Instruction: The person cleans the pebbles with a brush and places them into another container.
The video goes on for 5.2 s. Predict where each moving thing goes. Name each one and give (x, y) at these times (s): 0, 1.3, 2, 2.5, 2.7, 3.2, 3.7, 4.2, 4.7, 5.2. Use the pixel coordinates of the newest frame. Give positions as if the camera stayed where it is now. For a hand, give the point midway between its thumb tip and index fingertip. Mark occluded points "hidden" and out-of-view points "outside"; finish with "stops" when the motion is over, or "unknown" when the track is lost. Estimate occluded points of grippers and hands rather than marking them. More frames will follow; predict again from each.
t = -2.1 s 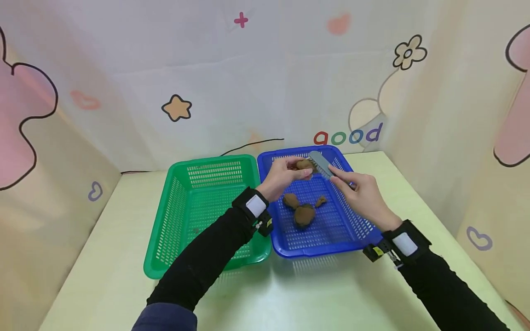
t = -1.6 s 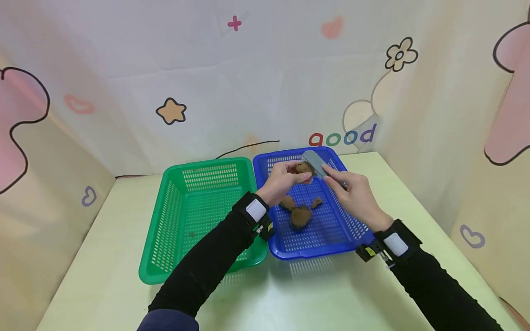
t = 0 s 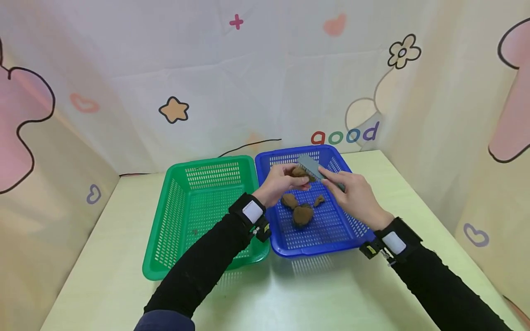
gray cleaning brush: (312, 167) (314, 165) (313, 166) (315, 165) (311, 165) (312, 166) (325, 166) (323, 166) stops
tan oval pebble: (300, 173) (300, 172) (298, 171) (299, 170) (296, 168) (290, 167) (285, 168) (281, 165) (276, 164) (273, 164)
left hand: (309, 173) (304, 168) (302, 168) (303, 167) (301, 165) (296, 163) (290, 165) (283, 162) (277, 160) (275, 159)
right hand: (320, 176) (320, 173) (321, 174) (323, 174) (320, 174) (320, 175) (332, 175) (331, 175) stops

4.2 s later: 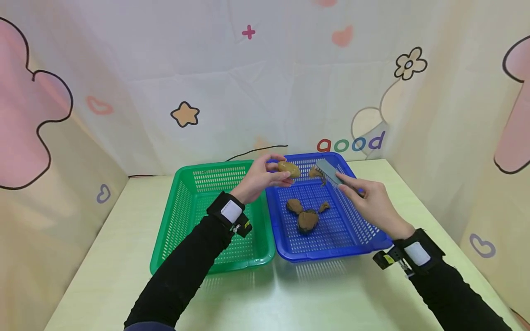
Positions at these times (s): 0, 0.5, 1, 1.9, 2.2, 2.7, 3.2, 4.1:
tan oval pebble: (288, 169) (283, 168) (281, 168) (279, 169) (278, 169) (273, 170) (259, 170) (232, 180)
left hand: (290, 166) (284, 164) (283, 164) (280, 163) (280, 164) (274, 165) (262, 165) (237, 176)

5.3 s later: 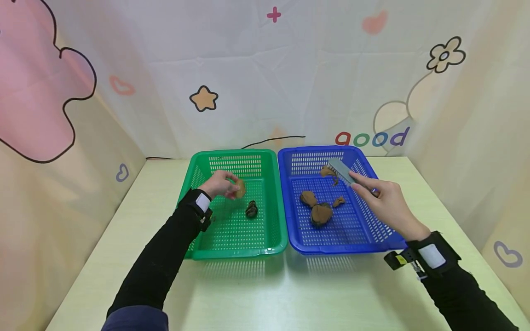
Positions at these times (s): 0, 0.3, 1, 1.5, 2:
tan oval pebble: (239, 188) (239, 194) (241, 201) (241, 205) (240, 207)
left hand: (246, 185) (246, 189) (248, 193) (247, 198) (268, 170)

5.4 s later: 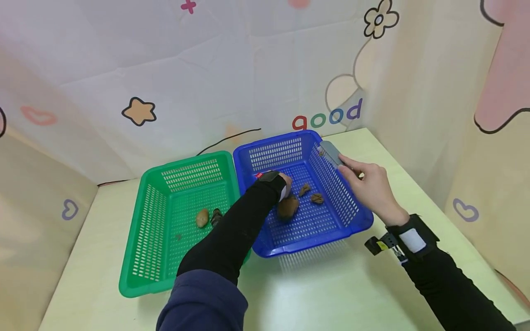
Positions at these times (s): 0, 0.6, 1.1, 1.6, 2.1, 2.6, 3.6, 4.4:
gray cleaning brush: (334, 155) (336, 155) (321, 156) (292, 161) (290, 162) (288, 165) (289, 160) (287, 157)
reddish-brown round pebble: hidden hidden (278, 178) (279, 169) (279, 172) (277, 171) (282, 172) (282, 168)
left hand: (288, 189) (284, 188) (294, 176) (283, 161) (282, 164) (280, 162) (283, 160) (282, 154)
right hand: (339, 162) (342, 162) (328, 161) (302, 167) (296, 170) (293, 172) (296, 167) (295, 164)

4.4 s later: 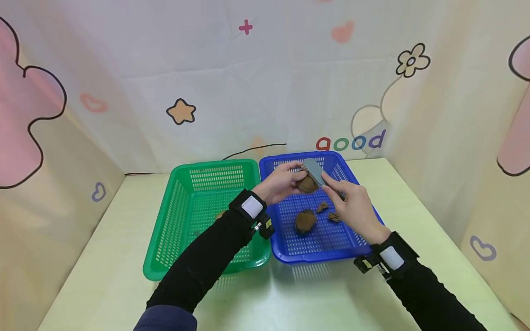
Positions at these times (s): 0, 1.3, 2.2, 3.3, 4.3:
reddish-brown round pebble: (306, 182) (302, 179) (292, 168) (278, 160) (266, 170)
left hand: (309, 170) (308, 167) (301, 163) (287, 161) (275, 172)

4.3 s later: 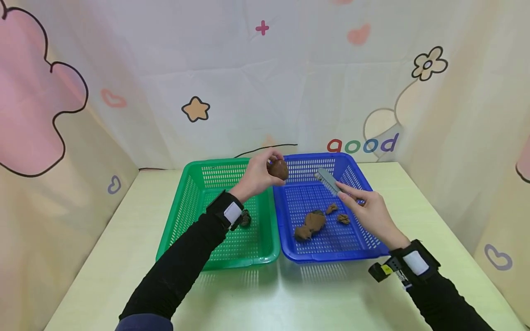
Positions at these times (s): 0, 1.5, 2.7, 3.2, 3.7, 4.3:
reddish-brown round pebble: (278, 169) (254, 173) (231, 183) (241, 192) stops
left hand: (287, 172) (264, 174) (241, 184) (228, 186) (235, 184) (241, 185)

